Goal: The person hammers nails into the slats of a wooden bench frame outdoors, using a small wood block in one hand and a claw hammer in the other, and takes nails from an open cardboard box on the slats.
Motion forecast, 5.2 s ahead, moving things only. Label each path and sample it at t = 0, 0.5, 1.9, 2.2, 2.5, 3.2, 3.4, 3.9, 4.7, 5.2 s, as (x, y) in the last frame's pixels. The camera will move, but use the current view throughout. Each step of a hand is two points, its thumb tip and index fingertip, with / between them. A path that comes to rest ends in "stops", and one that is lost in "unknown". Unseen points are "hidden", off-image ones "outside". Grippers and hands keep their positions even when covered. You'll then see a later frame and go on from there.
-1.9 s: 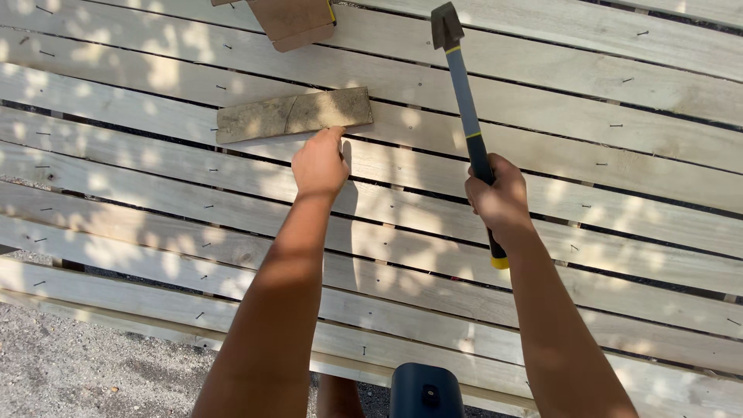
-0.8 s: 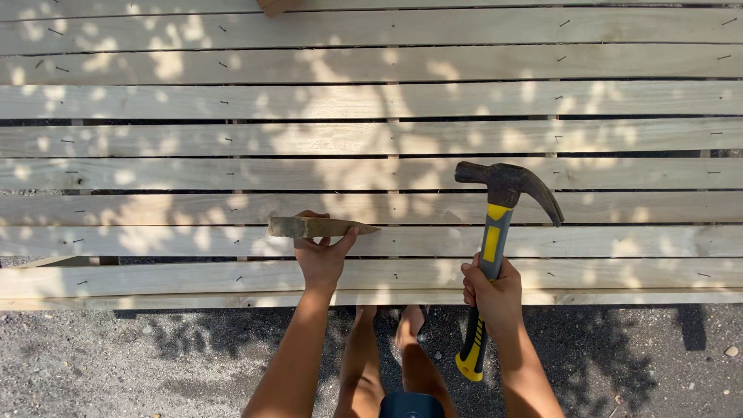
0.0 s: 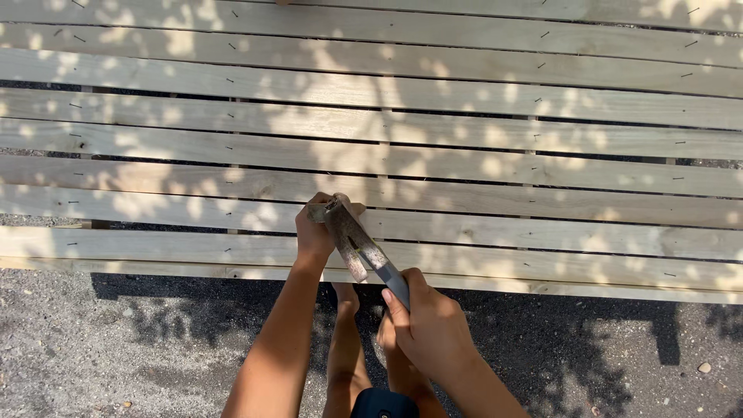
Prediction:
claw hammer with yellow, grey and black handle: (383, 269) (376, 270) (448, 268) (444, 268) (449, 270) (423, 284) (459, 246) (466, 221) (468, 210) (465, 212)
wedge-shaped wood block: (325, 211) (332, 212) (271, 174) (278, 222) (318, 255) (337, 252) (331, 197) (352, 170) (361, 157) (391, 164)
left hand: (347, 207)/(340, 204) (339, 206)/(339, 201) (298, 191)/(290, 176) (302, 236)/(284, 221) (341, 259)/(326, 244) (347, 252)/(336, 238) (352, 214)/(339, 200) (335, 155)/(336, 165) (354, 141)/(349, 151) (381, 144)/(374, 140)
right hand: (385, 293)/(400, 278) (377, 288)/(397, 290) (445, 268)/(439, 287) (441, 271)/(436, 288) (444, 273)/(442, 291) (416, 296)/(418, 302) (450, 256)/(454, 271) (459, 225)/(462, 236) (462, 220)/(463, 231) (458, 226)/(462, 231)

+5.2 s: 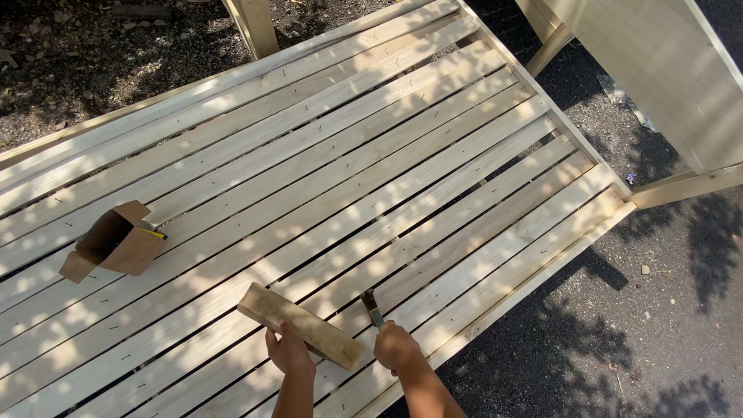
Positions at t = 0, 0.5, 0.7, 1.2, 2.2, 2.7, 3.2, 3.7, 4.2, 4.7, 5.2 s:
claw hammer with yellow, grey and black handle: (378, 320) (377, 324) (422, 317) (568, 276) (562, 217) (565, 215) (593, 236) (584, 160) (586, 170) (589, 172) (696, 144)
wedge-shaped wood block: (301, 326) (326, 322) (366, 299) (478, 227) (509, 212) (518, 211) (534, 185) (549, 158) (553, 163) (561, 176) (586, 178)
left hand: (282, 319)/(277, 316) (304, 308)/(310, 307) (381, 278)/(349, 282) (496, 234)/(469, 219) (526, 227)/(504, 206) (538, 222)/(511, 199) (547, 202)/(521, 185) (571, 168)/(544, 156) (569, 163)/(543, 157) (574, 180)/(562, 172) (585, 185)/(580, 172)
right hand: (380, 337)/(388, 335) (378, 354)/(387, 343) (414, 323)/(420, 335) (560, 277)/(559, 284) (568, 229)/(567, 233) (571, 227)/(568, 232) (592, 235)/(588, 245) (598, 165)/(593, 168) (602, 175)/(597, 177) (598, 178)/(600, 181) (694, 149)/(695, 146)

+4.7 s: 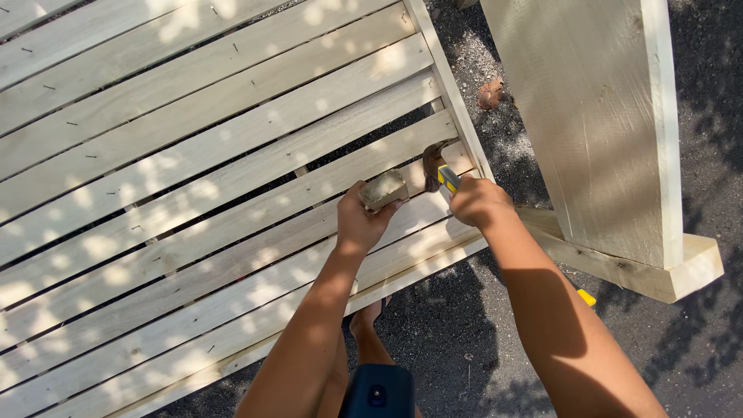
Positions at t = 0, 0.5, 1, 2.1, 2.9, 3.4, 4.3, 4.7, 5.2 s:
claw hammer with yellow, grey and black handle: (450, 181) (515, 231) (501, 262) (448, 242) (433, 238) (446, 237) stops
wedge-shaped wood block: (384, 192) (422, 200) (409, 206) (390, 217) (404, 214) (413, 204) (425, 201) stops
left hand: (401, 202)/(389, 186) (418, 211)/(417, 189) (413, 214)/(412, 191) (399, 225)/(400, 201) (408, 229)/(413, 199) (410, 221)/(409, 195) stops
right hand: (455, 195)/(464, 196) (501, 242)/(517, 231) (493, 273)/(502, 264) (439, 247)/(452, 250) (424, 248)/(437, 248) (434, 245)/(435, 255) (431, 245)/(434, 250) stops

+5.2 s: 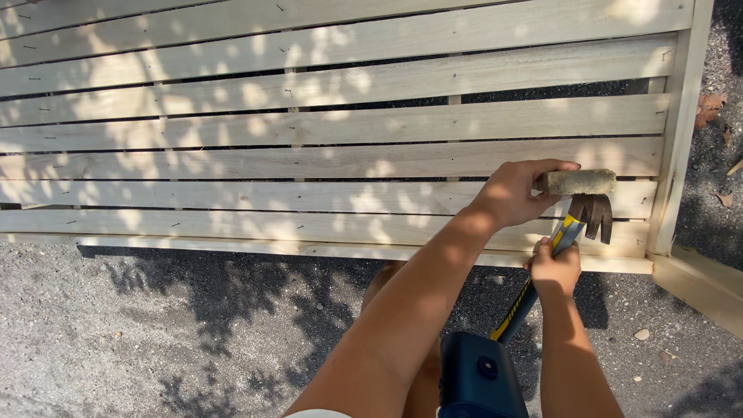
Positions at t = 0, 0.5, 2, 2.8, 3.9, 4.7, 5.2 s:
claw hammer with yellow, grey and black handle: (564, 238) (559, 276) (560, 229) (563, 230) (608, 269) (612, 275) (592, 263)
wedge-shaped wood block: (577, 182) (543, 162) (559, 204) (431, 109) (439, 108) stops
left hand: (561, 198)/(578, 165) (552, 181)/(552, 154) (555, 211)/(588, 181) (409, 102)/(400, 103) (563, 183)/(587, 162) stops
right hand: (545, 238)/(548, 243) (543, 270)/(538, 283) (547, 233)/(553, 242) (550, 233)/(558, 242) (584, 269)/(600, 276) (593, 267)/(591, 276) (583, 252)/(585, 261)

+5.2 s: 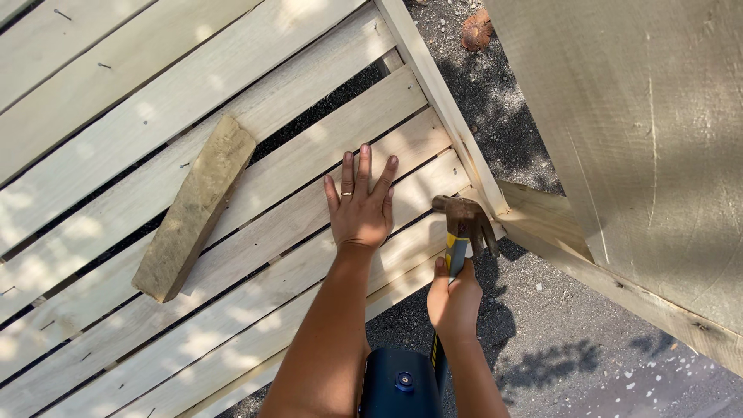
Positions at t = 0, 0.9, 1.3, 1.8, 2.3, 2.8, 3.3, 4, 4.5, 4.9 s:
claw hammer with yellow, grey and black handle: (456, 253) (455, 244) (454, 239) (460, 246) (468, 228) (469, 247) (477, 242) (482, 242) (466, 225) (488, 270)
right hand: (441, 249)/(451, 251) (437, 241)/(443, 253) (432, 239)/(436, 249) (438, 246)/(436, 259) (446, 230)/(456, 236) (448, 244)/(460, 248) (458, 242)/(464, 249) (460, 238)/(471, 239) (448, 224)/(458, 229) (471, 268)/(468, 282)

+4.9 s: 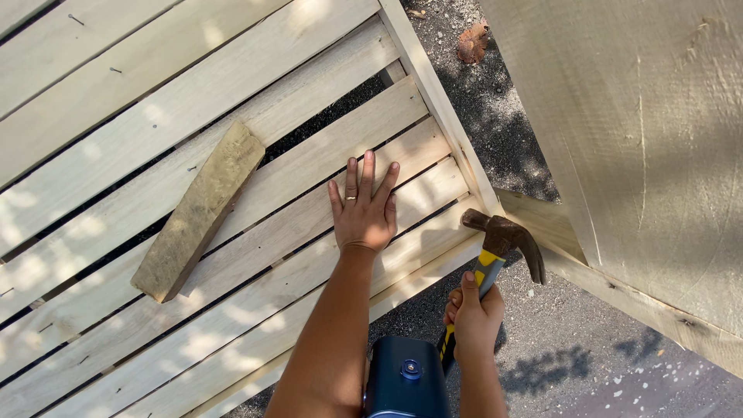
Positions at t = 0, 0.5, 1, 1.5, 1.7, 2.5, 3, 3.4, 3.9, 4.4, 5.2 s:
claw hammer with yellow, grey and black handle: (485, 274) (456, 295) (382, 283) (359, 273) (356, 284) (326, 314) (295, 296) (252, 318) (64, 356) outside outside
left hand: (393, 194)/(397, 161) (284, 279)/(279, 259) (249, 282)/(220, 261) (278, 268)/(268, 235) (279, 268)/(265, 232) (209, 314)/(170, 292) (190, 317)/(170, 283) (195, 367)/(180, 332) (69, 397)/(43, 379) outside outside
right hand: (469, 272)/(466, 286) (436, 294)/(439, 309) (363, 294)/(376, 296) (342, 284)/(356, 291) (339, 293)/(349, 300) (309, 324)/(319, 329) (283, 308)/(295, 322) (240, 333)/(250, 337) (69, 380)/(89, 375) outside outside

